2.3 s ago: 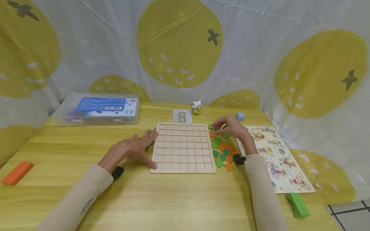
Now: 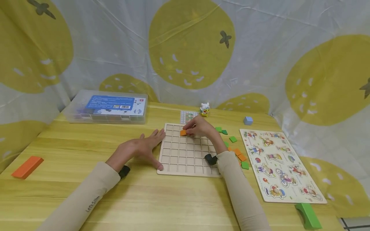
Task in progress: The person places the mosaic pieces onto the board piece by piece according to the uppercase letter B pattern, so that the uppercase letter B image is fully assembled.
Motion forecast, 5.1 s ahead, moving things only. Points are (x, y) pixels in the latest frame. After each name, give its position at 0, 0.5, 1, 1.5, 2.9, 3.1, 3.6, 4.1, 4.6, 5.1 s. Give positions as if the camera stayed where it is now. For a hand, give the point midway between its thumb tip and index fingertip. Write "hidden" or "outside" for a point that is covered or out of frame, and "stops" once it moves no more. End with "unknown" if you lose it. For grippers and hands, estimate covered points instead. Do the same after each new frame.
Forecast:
light green square tile: (219, 129) (219, 129) (219, 129) (219, 130) (191, 134) stops
right hand: (181, 131) (183, 131) (215, 125) (217, 130) (189, 132) (189, 132) (189, 133) (211, 127) (222, 130) (222, 134)

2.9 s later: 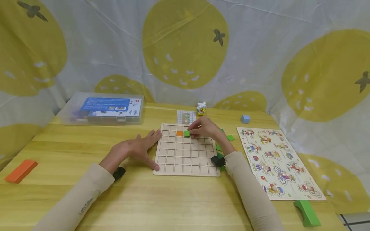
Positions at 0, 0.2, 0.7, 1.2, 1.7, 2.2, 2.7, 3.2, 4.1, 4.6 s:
dark green quarter-circle tile: (223, 131) (223, 131) (223, 131) (223, 131) (221, 131) (221, 131) (211, 130) (194, 134) stops
right hand: (185, 132) (185, 132) (186, 132) (207, 126) (219, 129) (219, 132) (209, 133) (194, 136) (194, 134) (191, 136)

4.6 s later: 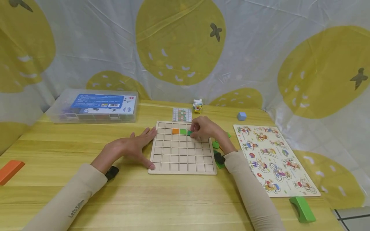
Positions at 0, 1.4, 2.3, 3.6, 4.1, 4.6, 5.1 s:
light green square tile: (229, 135) (229, 135) (227, 136) (176, 136) stops
right hand: (188, 134) (220, 134) (225, 137) (174, 136) (173, 136) (195, 131) (219, 143)

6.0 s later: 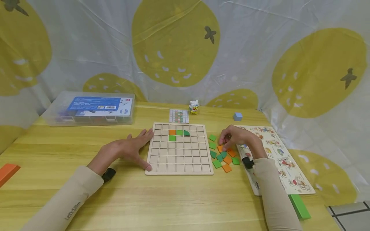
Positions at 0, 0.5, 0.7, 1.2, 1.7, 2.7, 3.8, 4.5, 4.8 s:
orange square tile: (220, 148) (220, 148) (221, 148) (220, 147) (191, 139) (187, 139) stops
right hand: (218, 148) (218, 148) (219, 149) (219, 147) (189, 139) (185, 137) (219, 143) (226, 150) (226, 150)

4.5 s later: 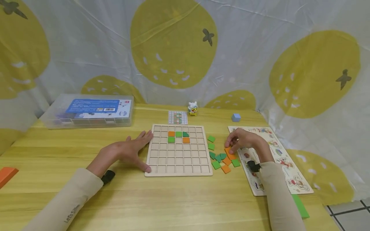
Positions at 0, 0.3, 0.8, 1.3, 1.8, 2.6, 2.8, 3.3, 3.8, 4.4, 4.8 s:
orange square tile: (228, 150) (229, 151) (228, 152) (230, 153) (181, 142) (171, 146) stops
right hand: (225, 151) (225, 151) (226, 154) (227, 153) (178, 142) (170, 143) (177, 142) (172, 147) (200, 142) (209, 147) (209, 147)

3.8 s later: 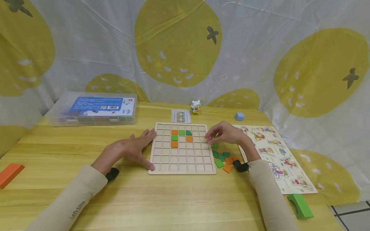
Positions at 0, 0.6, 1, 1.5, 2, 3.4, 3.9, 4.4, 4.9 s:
light green square tile: (214, 146) (214, 146) (214, 144) (197, 141) (182, 144) stops
right hand: (204, 141) (212, 146) (212, 146) (194, 140) (179, 142) (216, 149) (213, 156) (212, 157) (216, 157)

